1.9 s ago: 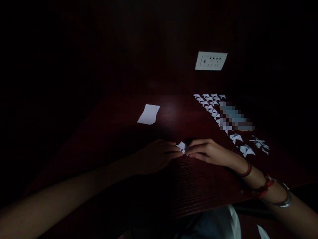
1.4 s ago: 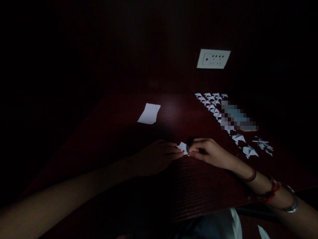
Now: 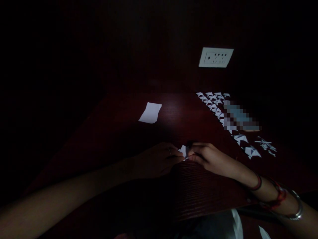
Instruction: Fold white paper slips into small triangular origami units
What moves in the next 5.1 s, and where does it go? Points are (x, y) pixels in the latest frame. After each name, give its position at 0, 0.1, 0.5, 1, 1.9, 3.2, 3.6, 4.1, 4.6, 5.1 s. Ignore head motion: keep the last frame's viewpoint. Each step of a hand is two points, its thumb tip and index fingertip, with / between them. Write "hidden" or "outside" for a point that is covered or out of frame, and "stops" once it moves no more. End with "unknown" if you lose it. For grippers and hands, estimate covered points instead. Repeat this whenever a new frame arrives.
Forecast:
folded white paper origami unit: (183, 152) (183, 153) (184, 152) (185, 154) (185, 155) (187, 159) (186, 160) (186, 160) (185, 159) (183, 155)
left hand: (173, 166)/(186, 161) (173, 167)/(186, 162) (174, 170)/(188, 163) (174, 168)/(188, 163) (174, 167)/(186, 164) (173, 166)/(186, 163) (173, 165)/(188, 165) (176, 166)/(188, 166) (174, 166)/(188, 166) (168, 162)/(183, 164)
right hand: (191, 157)/(188, 161) (191, 157)/(188, 160) (192, 157)/(191, 160) (196, 158)/(190, 162) (199, 164)/(190, 165) (197, 165)/(190, 163) (190, 159)/(188, 159) (188, 159)/(188, 158) (190, 155)/(190, 156) (198, 160)/(187, 160)

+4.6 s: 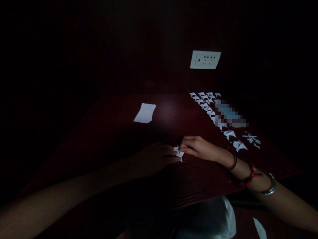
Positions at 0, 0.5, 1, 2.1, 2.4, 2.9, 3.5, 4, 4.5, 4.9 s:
left hand: (168, 161)/(181, 160) (163, 158)/(177, 159) (162, 157)/(177, 157) (164, 158)/(177, 159) (166, 160)/(177, 159) (168, 160)/(177, 159) (167, 160)/(179, 158) (169, 162)/(180, 159) (172, 163)/(180, 160) (171, 162)/(179, 159)
right hand: (183, 150)/(183, 152) (190, 154)/(181, 155) (190, 155)/(178, 155) (193, 155)/(183, 157) (195, 152)/(186, 156) (189, 155)/(178, 154) (190, 147)/(181, 150) (184, 143)/(183, 146) (183, 149)/(184, 148) (183, 149)/(180, 146)

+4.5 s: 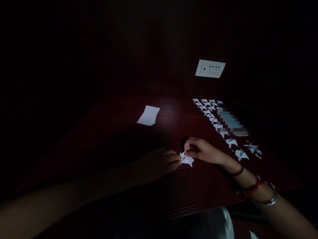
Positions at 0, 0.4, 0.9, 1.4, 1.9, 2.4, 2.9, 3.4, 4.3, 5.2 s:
right hand: (186, 154)/(187, 153) (186, 155)/(183, 151) (190, 161)/(186, 159) (190, 163)/(188, 164) (193, 161)/(186, 161) (193, 164)/(188, 162) (196, 160)/(187, 156) (195, 164)/(186, 165) (196, 164)/(189, 164) (195, 159)/(189, 157)

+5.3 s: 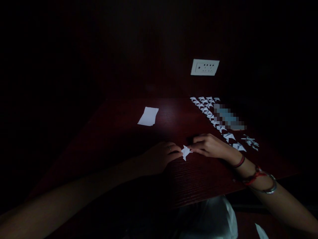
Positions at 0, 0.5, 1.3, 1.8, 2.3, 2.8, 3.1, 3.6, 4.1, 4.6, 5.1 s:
folded white paper origami unit: (186, 152) (185, 151) (179, 138) (186, 138) (187, 138) (200, 122) (230, 107) (226, 101) hidden hidden hidden
left hand: (174, 161)/(185, 156) (169, 152)/(179, 143) (162, 140)/(170, 137) (163, 142)/(171, 138) (164, 142)/(172, 140) (177, 125)/(185, 123) (205, 107)/(210, 105) (209, 94)/(209, 91) (206, 94)/(208, 93) (208, 95)/(207, 92) (174, 114)/(178, 116)
right hand: (193, 151)/(189, 150) (197, 154)/(192, 150) (179, 143)/(184, 138) (194, 143)/(186, 130) (192, 140)/(185, 134) (204, 125)/(199, 120) (231, 111)/(227, 107) (227, 101)/(225, 99) (218, 101)/(217, 100) (228, 103)/(227, 101) (195, 121)/(192, 122)

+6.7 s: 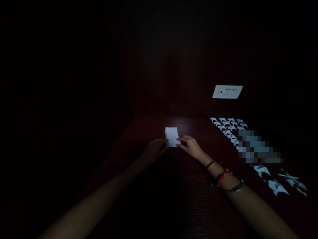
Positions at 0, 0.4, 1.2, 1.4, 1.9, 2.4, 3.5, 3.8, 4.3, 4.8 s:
white paper slip: (172, 136) (171, 135) (171, 135) (172, 134) (172, 132) (188, 146) (193, 160) (194, 160) (191, 156) (195, 156)
left hand: (168, 147)/(169, 141) (167, 147)/(168, 142) (167, 147)/(169, 138) (167, 147)/(169, 138) (167, 148)/(167, 135) (170, 146)/(171, 143) (185, 171)/(190, 163) (185, 169)/(190, 161) (180, 163)/(187, 153) (183, 162)/(188, 151)
right hand: (177, 145)/(176, 141) (174, 144)/(174, 141) (176, 141)/(175, 142) (176, 142)/(175, 143) (178, 133)/(178, 136) (192, 156)/(189, 155) (197, 162)/(193, 148) (195, 162)/(189, 152) (195, 164)/(194, 161) (200, 153)/(199, 156)

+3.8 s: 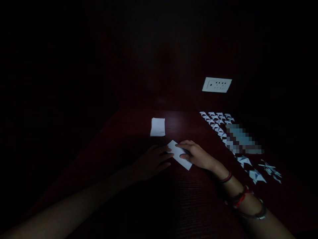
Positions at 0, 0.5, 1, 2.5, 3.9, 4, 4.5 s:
white paper slip: (180, 155) (176, 150) (180, 150) (182, 160) (181, 167) stops
left hand: (169, 164)/(175, 156) (165, 158)/(172, 147) (167, 157)/(173, 145) (168, 161)/(174, 154) (166, 157)/(173, 150) (166, 158)/(173, 150) (166, 158)/(171, 153)
right hand: (181, 156)/(175, 146) (181, 159)/(179, 156) (185, 147)/(185, 149) (185, 150)/(180, 144) (181, 162)/(172, 162) (181, 162)/(173, 163) (180, 163)/(172, 165)

